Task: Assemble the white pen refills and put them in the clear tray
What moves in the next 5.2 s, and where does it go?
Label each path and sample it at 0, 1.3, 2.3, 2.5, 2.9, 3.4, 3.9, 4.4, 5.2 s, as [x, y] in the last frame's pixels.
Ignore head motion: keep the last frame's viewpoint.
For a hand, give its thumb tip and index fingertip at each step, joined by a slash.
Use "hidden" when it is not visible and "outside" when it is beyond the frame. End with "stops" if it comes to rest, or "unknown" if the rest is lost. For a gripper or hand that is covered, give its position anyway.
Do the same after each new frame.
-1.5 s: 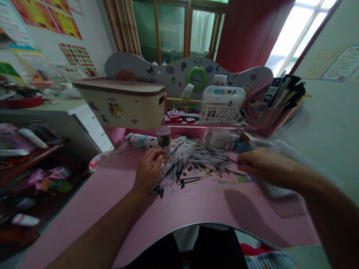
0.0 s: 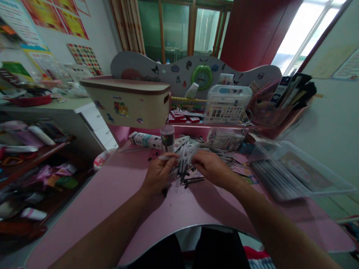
white pen: [168, 158] [167, 156] [170, 159] [172, 161] [171, 160] [171, 161] [171, 161] [173, 163] [175, 165]
thin pen refill: [195, 181] [195, 181] [196, 166] [189, 170] hidden hidden hidden hidden hidden
left hand: [176, 158]/[179, 159] [174, 156]/[172, 157] [175, 161]/[175, 159] [177, 163]/[178, 162] [169, 157]/[172, 158] [173, 160]/[174, 159] [180, 160]/[176, 161] [183, 164]/[178, 162] [188, 167]/[183, 164]
right hand: [193, 166]/[189, 168] [206, 174]/[206, 173] [205, 170]/[198, 165] [196, 171]/[198, 168] [193, 185]/[193, 186] [190, 187]/[187, 188] [190, 173]/[192, 170] [191, 172]/[194, 169] [194, 165]/[194, 175]

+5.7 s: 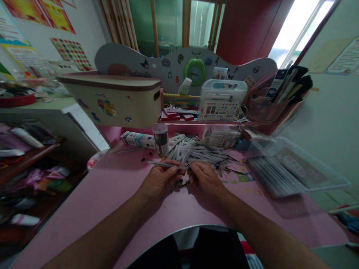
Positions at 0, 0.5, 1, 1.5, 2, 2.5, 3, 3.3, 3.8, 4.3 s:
white pen: [168, 165] [168, 166] [168, 165] [168, 166] [143, 152] [154, 153] [163, 155] [164, 155] stops
left hand: [181, 168]/[178, 165] [182, 169]/[178, 165] [182, 170]/[178, 166] [183, 170]/[181, 167] [155, 149]/[156, 153] [158, 150]/[163, 154] [167, 156]/[169, 158] [169, 158]/[171, 158] stops
right hand: [189, 165]/[191, 177] [188, 168]/[189, 173] [187, 172]/[190, 171] [187, 167]/[192, 179] [190, 171]/[187, 173] [169, 191]/[170, 190] [169, 193]/[168, 191] [170, 192]/[167, 190] [173, 192]/[166, 190] [174, 195]/[168, 196]

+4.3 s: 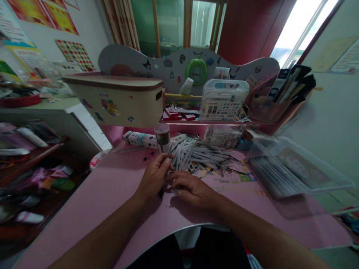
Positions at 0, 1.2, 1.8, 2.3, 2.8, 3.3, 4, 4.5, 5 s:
white pen: [168, 157] [187, 166] [187, 168] [187, 169] [188, 170] [212, 161] [289, 163] hidden hidden
left hand: [172, 158]/[174, 159] [183, 171]/[186, 182] [182, 173]/[184, 183] [183, 175]/[185, 183] [185, 175]/[186, 183] [174, 163]/[176, 158] [158, 151]/[160, 150] [155, 150]/[158, 148] [159, 156]/[161, 157]
right hand: [176, 194]/[170, 195] [198, 159]/[197, 159] [195, 164]/[194, 165] [194, 164]/[194, 166] [193, 166]/[194, 167] [211, 169]/[212, 175] [303, 176]/[312, 182] [293, 173]/[305, 178] [218, 176]/[219, 177]

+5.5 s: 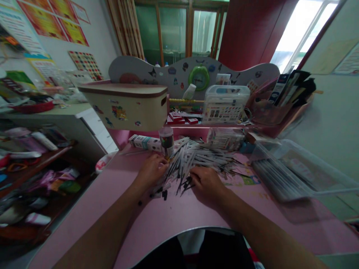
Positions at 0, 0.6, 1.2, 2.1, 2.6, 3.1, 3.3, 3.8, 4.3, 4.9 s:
left hand: [168, 164]/[168, 165] [172, 170]/[169, 172] [173, 163]/[170, 164] [178, 165]/[180, 162] [176, 165]/[180, 163] [173, 163]/[178, 159] [172, 163]/[178, 160] [176, 167]/[181, 165] [176, 163]/[179, 164] [177, 166]/[182, 164]
right hand: [192, 176]/[191, 181] [194, 170]/[192, 174] [197, 168]/[193, 170] [197, 175]/[193, 176] [210, 158]/[204, 157] [214, 158]/[210, 159] [214, 158]/[210, 159] [211, 165]/[209, 148] [191, 176]/[191, 176] [201, 165]/[200, 163]

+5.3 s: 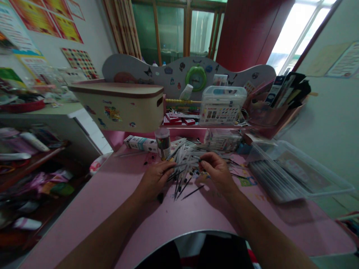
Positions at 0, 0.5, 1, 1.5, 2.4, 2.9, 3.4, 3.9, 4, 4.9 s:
white pen: [184, 166] [184, 167] [184, 168] [185, 168] [184, 169] [184, 168] [184, 168] [170, 155] [163, 148] [165, 163]
left hand: [173, 169]/[179, 167] [173, 170]/[180, 168] [174, 172]/[181, 169] [174, 172]/[180, 169] [173, 171]/[179, 169] [173, 172]/[179, 169] [173, 171]/[179, 169] [166, 160]/[168, 157] [162, 157]/[164, 153] [166, 157]/[166, 160]
right hand: [200, 163]/[200, 159] [199, 165]/[198, 163] [198, 165]/[199, 166] [198, 164]/[200, 168] [197, 167]/[199, 171] [196, 164]/[202, 175] [196, 167]/[200, 173] [183, 186]/[177, 187] [175, 195]/[168, 196] [182, 179]/[178, 178]

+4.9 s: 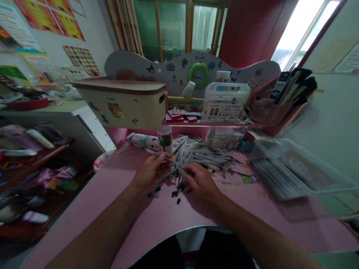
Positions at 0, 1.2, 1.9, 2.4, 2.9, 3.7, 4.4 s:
white pen: [167, 160] [172, 164] [214, 129] [287, 153] hidden hidden hidden
small black pen cap: [178, 201] [178, 201] [178, 201] [178, 201] [178, 201] [186, 210] hidden
left hand: [168, 154]/[167, 157] [181, 164]/[179, 166] [153, 153]/[158, 150] [162, 163]/[164, 159] [135, 224]/[140, 184] [182, 195]/[177, 165] [185, 179]/[181, 158]
right hand: [183, 176]/[180, 175] [187, 173]/[185, 179] [221, 152]/[221, 158] [298, 166]/[297, 168] unknown

